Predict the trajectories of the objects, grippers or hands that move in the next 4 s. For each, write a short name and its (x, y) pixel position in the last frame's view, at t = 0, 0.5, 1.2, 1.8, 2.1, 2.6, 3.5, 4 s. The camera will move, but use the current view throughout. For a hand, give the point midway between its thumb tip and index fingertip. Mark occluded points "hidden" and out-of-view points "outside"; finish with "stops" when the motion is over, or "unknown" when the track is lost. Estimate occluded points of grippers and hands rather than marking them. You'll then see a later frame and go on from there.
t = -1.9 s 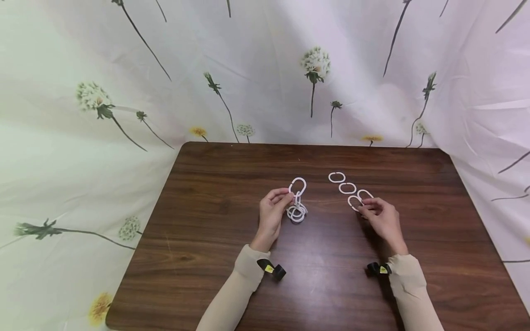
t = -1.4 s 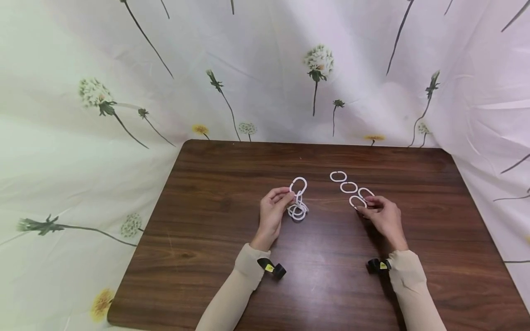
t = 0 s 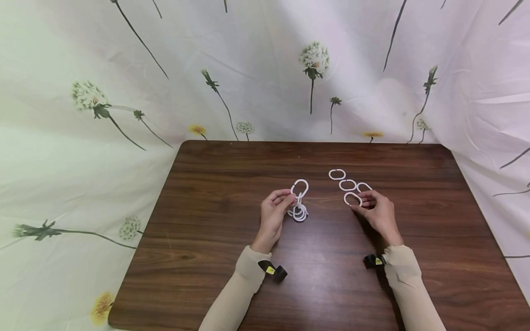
white plastic C-ring: (353, 200) (350, 202) (348, 196) (334, 188) (327, 187) (320, 185) (314, 186) (312, 187)
right hand: (345, 201) (345, 200) (342, 195) (329, 189) (322, 187) (315, 186) (309, 187) (307, 188)

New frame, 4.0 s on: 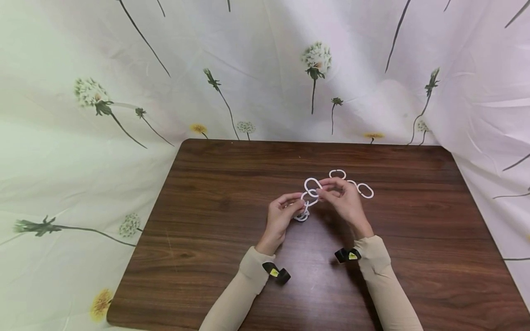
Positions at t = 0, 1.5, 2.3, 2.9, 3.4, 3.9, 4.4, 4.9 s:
white plastic C-ring: (313, 187) (315, 190) (319, 192) (317, 192) (316, 197) stops

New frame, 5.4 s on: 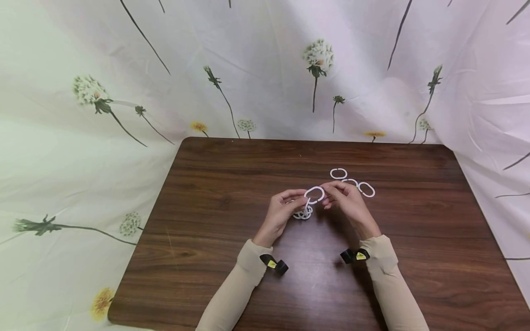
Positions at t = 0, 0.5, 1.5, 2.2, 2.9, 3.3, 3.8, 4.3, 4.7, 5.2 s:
white plastic C-ring: (314, 195) (308, 194) (306, 193) stops
right hand: (312, 187) (328, 183) (363, 188) (361, 189) (359, 189) (359, 192) (358, 195) (356, 198) (357, 198) (361, 199)

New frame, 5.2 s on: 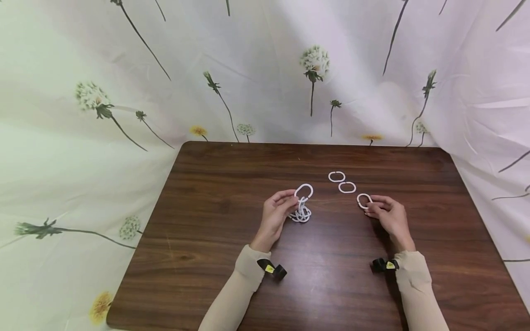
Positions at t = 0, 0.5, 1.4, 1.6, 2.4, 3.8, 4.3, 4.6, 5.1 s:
white plastic C-ring: (304, 193) (300, 193) (305, 193) (306, 193) (307, 194) (309, 195) (309, 197) (311, 197) (314, 200)
white plastic C-ring: (364, 201) (346, 201) (326, 197) (324, 196) (320, 197) (318, 193) (320, 189) (321, 187) (323, 185)
left hand: (286, 196) (284, 195) (288, 196) (289, 197) (291, 199) (292, 200) (293, 201) (294, 203) (298, 204)
right hand: (359, 201) (340, 200) (321, 198) (318, 197) (314, 196) (312, 194) (314, 190) stops

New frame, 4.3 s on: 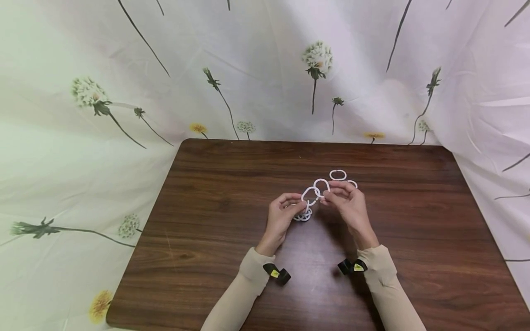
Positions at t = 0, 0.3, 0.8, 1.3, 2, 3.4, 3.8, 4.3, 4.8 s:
white plastic C-ring: (311, 196) (313, 196) (316, 199) (315, 200) (316, 202) (308, 199) (303, 193) (297, 189) (293, 187)
white plastic C-ring: (321, 188) (323, 186) (324, 184) (323, 185) (320, 186) (310, 186) (300, 179) (295, 176) (291, 174)
left hand: (294, 200) (295, 202) (299, 203) (298, 203) (297, 199) (292, 190) (283, 184) (278, 181) (275, 179)
right hand: (315, 189) (316, 187) (317, 186) (316, 187) (312, 188) (315, 192) (331, 187) (343, 188) (343, 184)

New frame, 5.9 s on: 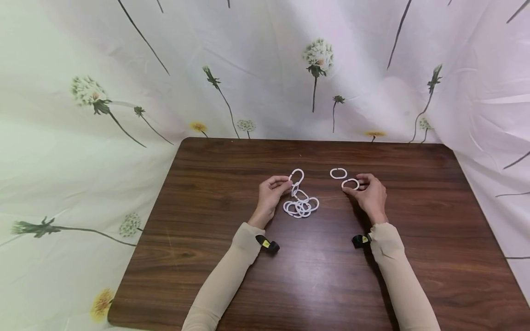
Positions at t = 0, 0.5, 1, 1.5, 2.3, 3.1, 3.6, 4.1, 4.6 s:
white plastic C-ring: (296, 177) (296, 175) (298, 174) (299, 173) (305, 175) (310, 177) (313, 179) stops
white plastic C-ring: (350, 185) (355, 185) (357, 183) (351, 180) (336, 172) (317, 172) (317, 173) stops
left hand: (280, 181) (279, 179) (281, 175) (282, 174) (287, 174) (294, 176) (296, 177) stops
right hand: (339, 183) (343, 180) (348, 182) (343, 178) (330, 171) (311, 169) stops

